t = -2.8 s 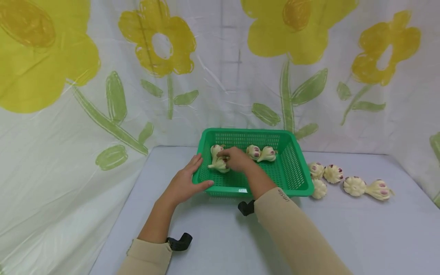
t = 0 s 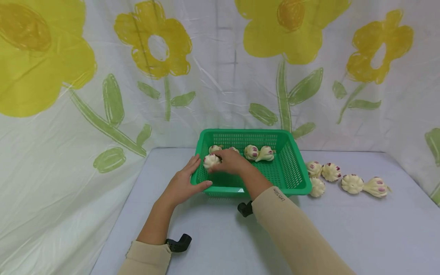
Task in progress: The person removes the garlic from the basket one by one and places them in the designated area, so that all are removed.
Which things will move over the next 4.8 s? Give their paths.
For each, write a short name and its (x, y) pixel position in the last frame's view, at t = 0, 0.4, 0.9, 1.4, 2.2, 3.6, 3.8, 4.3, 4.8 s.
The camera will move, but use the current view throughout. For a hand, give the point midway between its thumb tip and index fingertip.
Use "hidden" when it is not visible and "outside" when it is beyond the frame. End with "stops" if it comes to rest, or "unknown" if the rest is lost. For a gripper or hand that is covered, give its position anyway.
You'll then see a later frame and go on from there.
white garlic bulb with purple marks: (212, 162) (211, 159) (210, 155) (236, 156) (329, 170) (337, 192) stops
right hand: (206, 166) (206, 162) (205, 157) (232, 158) (319, 168) (330, 190) (331, 189) (332, 188) (332, 186)

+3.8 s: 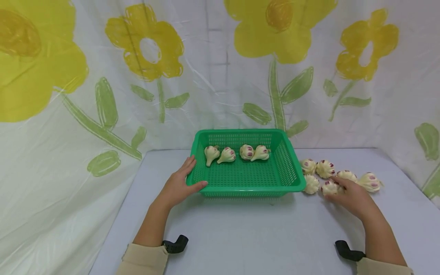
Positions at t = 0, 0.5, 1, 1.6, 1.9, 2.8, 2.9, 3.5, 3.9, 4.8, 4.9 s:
white garlic bulb with purple marks: (261, 153) (261, 153) (261, 153) (261, 153) (261, 153) (261, 153) (261, 153) (261, 153) (261, 154) (260, 162) (259, 162)
right hand: (324, 186) (326, 184) (326, 183) (326, 182) (326, 182) (322, 167) (314, 160) (260, 150) (258, 158) stops

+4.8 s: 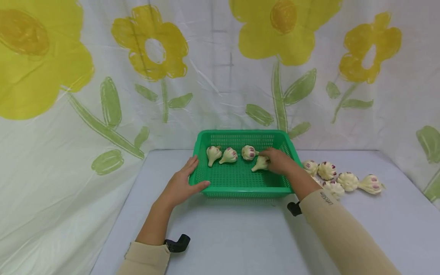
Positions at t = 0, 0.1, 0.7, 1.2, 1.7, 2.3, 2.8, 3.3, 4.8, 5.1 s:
white garlic bulb with purple marks: (262, 163) (261, 163) (258, 166) (258, 167) (258, 167) (258, 169) (259, 170) stops
right hand: (260, 159) (259, 160) (256, 165) (254, 165) (255, 167) stops

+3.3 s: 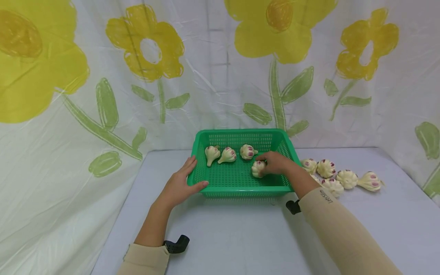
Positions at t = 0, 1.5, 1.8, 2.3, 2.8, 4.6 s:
white garlic bulb with purple marks: (258, 169) (259, 171) (259, 171) (260, 164) (281, 147) (354, 188)
right hand: (254, 167) (253, 169) (254, 169) (254, 161) (276, 143) (352, 183)

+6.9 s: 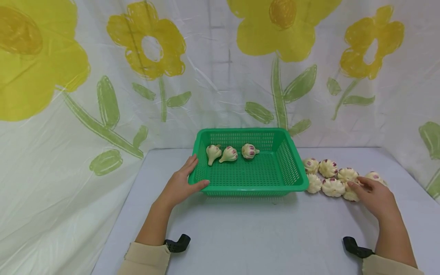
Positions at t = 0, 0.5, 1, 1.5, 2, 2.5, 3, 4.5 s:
white garlic bulb with purple marks: (249, 151) (249, 151) (249, 151) (249, 151) (247, 152) (248, 153) (246, 159) (246, 166)
right hand: (353, 180) (333, 165) (280, 144) (242, 151) (240, 157) (242, 155) (242, 158) (240, 165)

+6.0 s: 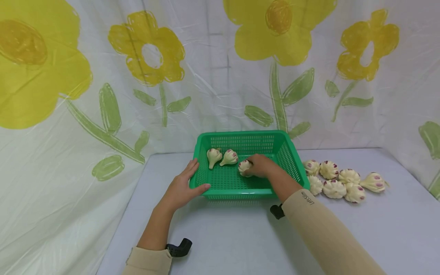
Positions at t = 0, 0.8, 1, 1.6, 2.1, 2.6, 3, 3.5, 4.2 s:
white garlic bulb with purple marks: (245, 168) (241, 165) (241, 164) (241, 165) (241, 166) (239, 155) (243, 151) (266, 150) (371, 169)
right hand: (240, 170) (235, 164) (235, 165) (234, 166) (234, 166) (233, 157) (237, 153) (260, 150) (367, 164)

